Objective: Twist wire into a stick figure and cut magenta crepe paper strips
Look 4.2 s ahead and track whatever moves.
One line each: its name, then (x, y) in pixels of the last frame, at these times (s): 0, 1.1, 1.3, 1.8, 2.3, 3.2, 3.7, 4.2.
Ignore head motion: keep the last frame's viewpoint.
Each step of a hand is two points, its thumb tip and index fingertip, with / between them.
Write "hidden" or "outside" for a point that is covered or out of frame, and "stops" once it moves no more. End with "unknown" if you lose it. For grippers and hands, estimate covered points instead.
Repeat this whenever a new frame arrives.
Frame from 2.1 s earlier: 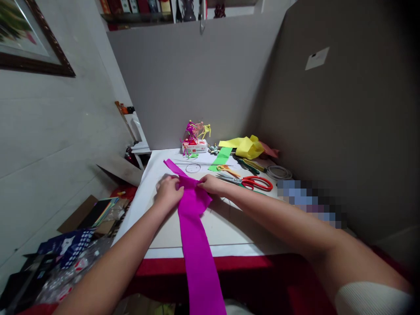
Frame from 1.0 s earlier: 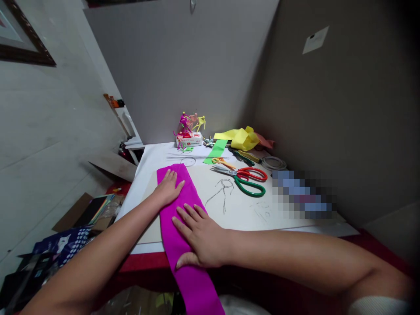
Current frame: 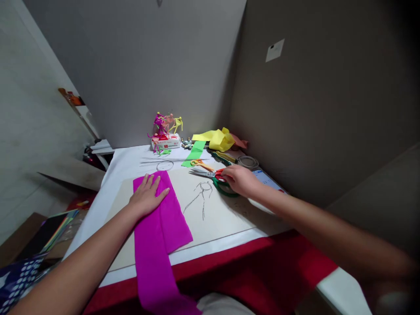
small red-handled scissors: (220, 174) (222, 176) (221, 176) (228, 172) (216, 174) (199, 209) (203, 211) (204, 204)
large scissors with red and green handles: (215, 179) (227, 191) (228, 178) stops
right hand: (224, 177)/(221, 178) (227, 174)/(225, 175) (225, 175)/(225, 177) (229, 174)/(231, 174) (219, 177)/(220, 179) (205, 212)/(199, 209) (211, 210)/(202, 203) (213, 204)/(204, 196)

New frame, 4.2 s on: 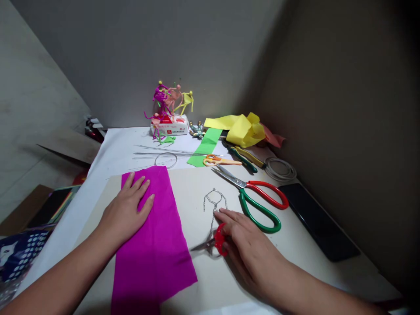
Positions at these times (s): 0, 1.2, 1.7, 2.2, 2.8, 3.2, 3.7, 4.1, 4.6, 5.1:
magenta crepe paper: (148, 243) (158, 247) (156, 251) (160, 243) (145, 246) (153, 247) (166, 237) (171, 232) stops
small red-handled scissors: (215, 241) (130, 214) (148, 209) (160, 207) outside outside (214, 218) (184, 160) (200, 154) (183, 138)
left hand: (152, 198)/(148, 181) (135, 187)/(137, 174) unknown
right hand: (230, 246)/(217, 231) (139, 233)/(139, 217) (161, 217)/(149, 205) (173, 206)/(161, 199) outside outside (199, 241)/(214, 214) (168, 174)/(191, 158) (191, 168)/(205, 152) (179, 156)/(192, 136)

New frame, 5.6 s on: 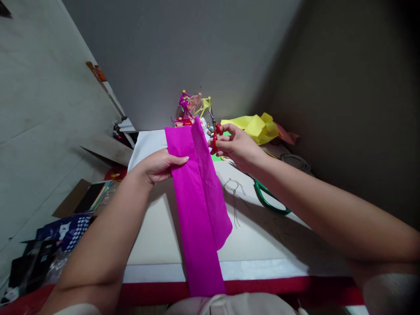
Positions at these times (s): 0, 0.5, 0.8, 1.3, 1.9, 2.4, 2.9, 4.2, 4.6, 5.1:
magenta crepe paper: (198, 199) (197, 197) (196, 199) (196, 193) (195, 190) (194, 190) (192, 188) (187, 189) stops
small red-handled scissors: (215, 135) (212, 135) (210, 131) (237, 125) (245, 273) (231, 267) (225, 266) (224, 264) (224, 264) (221, 259)
left hand: (192, 160)/(196, 152) (188, 156)/(192, 146) (189, 160)/(197, 155) (185, 160)/(191, 150) (185, 157)/(191, 145) (181, 155)/(187, 141) (180, 154)/(187, 140) (178, 148)/(183, 138) stops
right hand: (209, 143)/(219, 132) (211, 149)/(218, 132) (209, 145)/(216, 128) (229, 138)/(237, 130) (254, 306)/(257, 302) (233, 289)/(243, 291) (222, 285)/(230, 290) (223, 282)/(232, 295) (223, 276)/(237, 293) (219, 275)/(234, 289)

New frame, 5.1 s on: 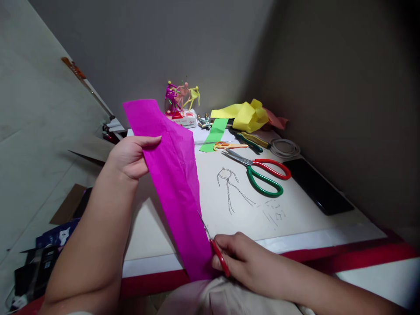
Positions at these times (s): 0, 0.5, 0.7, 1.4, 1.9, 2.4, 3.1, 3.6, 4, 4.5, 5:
small red-handled scissors: (214, 245) (213, 243) (214, 242) (215, 243) (213, 242) (210, 238) (208, 234) (208, 232) (208, 232) (206, 228) (205, 226)
left hand: (163, 141)/(167, 130) (163, 141)/(166, 128) (163, 141)/(166, 129) (168, 153)/(173, 141) (166, 152)/(170, 139) (164, 151)/(169, 136) (164, 146)/(168, 135) (163, 143)/(166, 133) (159, 133)/(167, 129) (159, 132)/(165, 126) (160, 132)/(167, 125)
right hand: (212, 260)/(227, 271) (211, 257)/(225, 266) (211, 255)/(226, 265) (210, 258)/(226, 265) (210, 256)/(228, 263) (206, 255)/(223, 259) (202, 249)/(217, 253) (200, 248)/(219, 252) (202, 248)/(220, 253) (197, 243)/(214, 246) (197, 239)/(216, 242)

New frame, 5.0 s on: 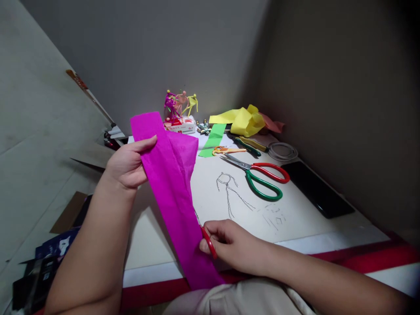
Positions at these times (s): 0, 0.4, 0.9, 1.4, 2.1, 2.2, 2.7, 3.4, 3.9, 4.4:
magenta crepe paper: (175, 192) (174, 191) (174, 191) (178, 185) (193, 176) (193, 176) (194, 181) (187, 182) (186, 181) (189, 181)
small red-handled scissors: (205, 233) (205, 230) (234, 226) (211, 113) (204, 102) (203, 103) (200, 104) (223, 192) (215, 239) (208, 222)
left hand: (159, 140)/(166, 134) (160, 141)/(165, 136) (157, 139)/(164, 135) (161, 131)/(169, 120) (173, 109)/(176, 101) (173, 107)/(174, 103) (179, 112)/(178, 110) (178, 117)/(177, 114) (180, 114)/(176, 111) (181, 114)/(178, 110)
right hand: (197, 246)/(216, 249) (198, 242)/(218, 247) (234, 242)/(240, 245) (191, 124)/(199, 107) (197, 122)/(204, 98) (196, 123)/(203, 100) (196, 123)/(202, 101) (215, 203)/(226, 206) (217, 259)/(227, 261) (203, 235)/(215, 240)

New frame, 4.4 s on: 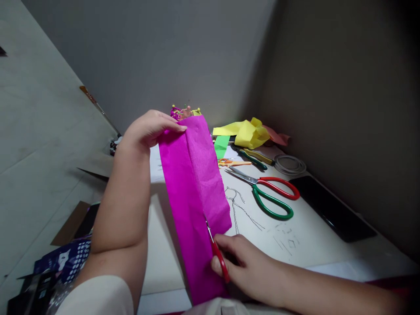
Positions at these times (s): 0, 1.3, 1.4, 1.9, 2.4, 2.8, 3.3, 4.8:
magenta crepe paper: (195, 199) (193, 199) (193, 199) (192, 201) (192, 202) (194, 203) (198, 198) (188, 208)
small red-handled scissors: (215, 247) (215, 239) (214, 237) (214, 235) (249, 251) (231, 149) (211, 140) (215, 231)
left hand: (187, 132)/(184, 129) (188, 128)/(187, 126) (189, 128)/(187, 127) (188, 127)/(187, 125) (190, 125)/(190, 121) (199, 122)/(199, 114) (177, 137)/(184, 143) (185, 146)/(187, 137)
right hand: (211, 262)/(224, 268) (208, 251)/(225, 260) (207, 249)/(224, 258) (207, 248)/(224, 256) (256, 276)/(266, 285) (216, 156)/(222, 142) (193, 152)/(208, 136) (212, 248)/(223, 249)

